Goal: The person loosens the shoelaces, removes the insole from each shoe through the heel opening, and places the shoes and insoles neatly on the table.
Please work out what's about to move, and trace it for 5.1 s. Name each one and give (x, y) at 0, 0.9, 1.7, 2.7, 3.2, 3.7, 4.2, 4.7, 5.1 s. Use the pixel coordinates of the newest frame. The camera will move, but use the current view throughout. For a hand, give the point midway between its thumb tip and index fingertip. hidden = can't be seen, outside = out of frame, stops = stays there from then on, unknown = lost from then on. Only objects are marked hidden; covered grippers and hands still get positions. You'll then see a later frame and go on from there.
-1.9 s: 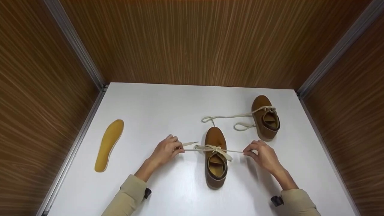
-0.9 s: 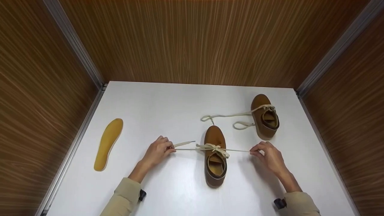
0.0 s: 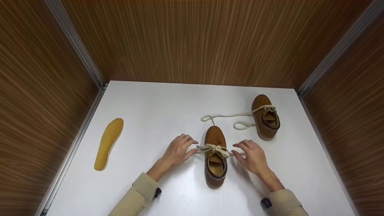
left hand: (201, 145) (211, 147) (211, 146) (206, 147) (201, 146) (196, 146) (191, 146) (186, 147) (184, 147)
right hand: (236, 148) (228, 147) (232, 144) (237, 146) (241, 147) (245, 148) (249, 149) (254, 150) (256, 151)

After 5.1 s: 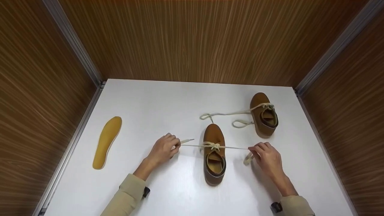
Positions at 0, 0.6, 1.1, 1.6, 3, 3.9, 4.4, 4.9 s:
left hand: (182, 145) (180, 146) (177, 146) (176, 146) (208, 143) (206, 143) (202, 143) (200, 144)
right hand: (254, 148) (259, 150) (264, 152) (263, 154) (224, 148) (233, 145) (243, 145) (247, 149)

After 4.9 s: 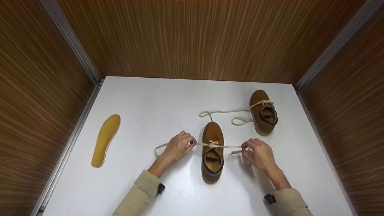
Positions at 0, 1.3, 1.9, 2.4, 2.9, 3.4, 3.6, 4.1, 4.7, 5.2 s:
left hand: (199, 142) (212, 148) (212, 148) (211, 148) (210, 147) (209, 148) (209, 147) (208, 147) (207, 148) (205, 148)
right hand: (246, 146) (220, 151) (221, 150) (222, 150) (222, 149) (225, 149) (225, 149) (227, 149) (228, 148) (230, 148)

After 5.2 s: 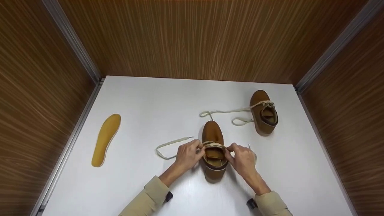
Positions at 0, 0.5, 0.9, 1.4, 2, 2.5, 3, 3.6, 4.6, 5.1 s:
tan insole: (215, 163) (215, 163) (215, 163) (215, 163) (215, 163) (215, 163) (218, 164) (222, 161) (226, 156) (228, 154)
left hand: (205, 147) (206, 148) (211, 147) (216, 142) (218, 141) (217, 143) (215, 145) (213, 146) stops
right hand: (231, 148) (229, 148) (226, 150) (228, 153) (228, 159) (228, 159) (229, 158) (234, 154) (237, 147) (237, 144)

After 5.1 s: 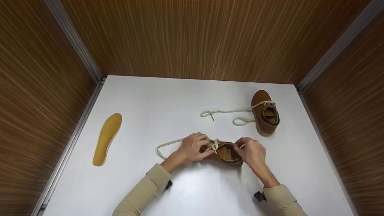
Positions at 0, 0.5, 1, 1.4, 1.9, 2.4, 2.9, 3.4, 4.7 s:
left hand: (214, 149) (215, 148) (215, 146) (210, 147) (207, 148) stops

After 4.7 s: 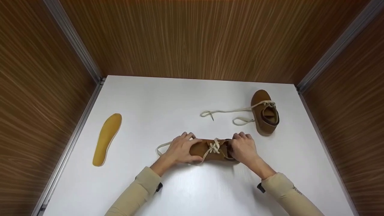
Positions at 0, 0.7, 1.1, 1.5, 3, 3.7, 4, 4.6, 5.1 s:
right hand: (235, 144) (235, 144) (236, 144) (235, 144) (231, 142) (229, 140) (228, 140) (230, 139) (235, 138)

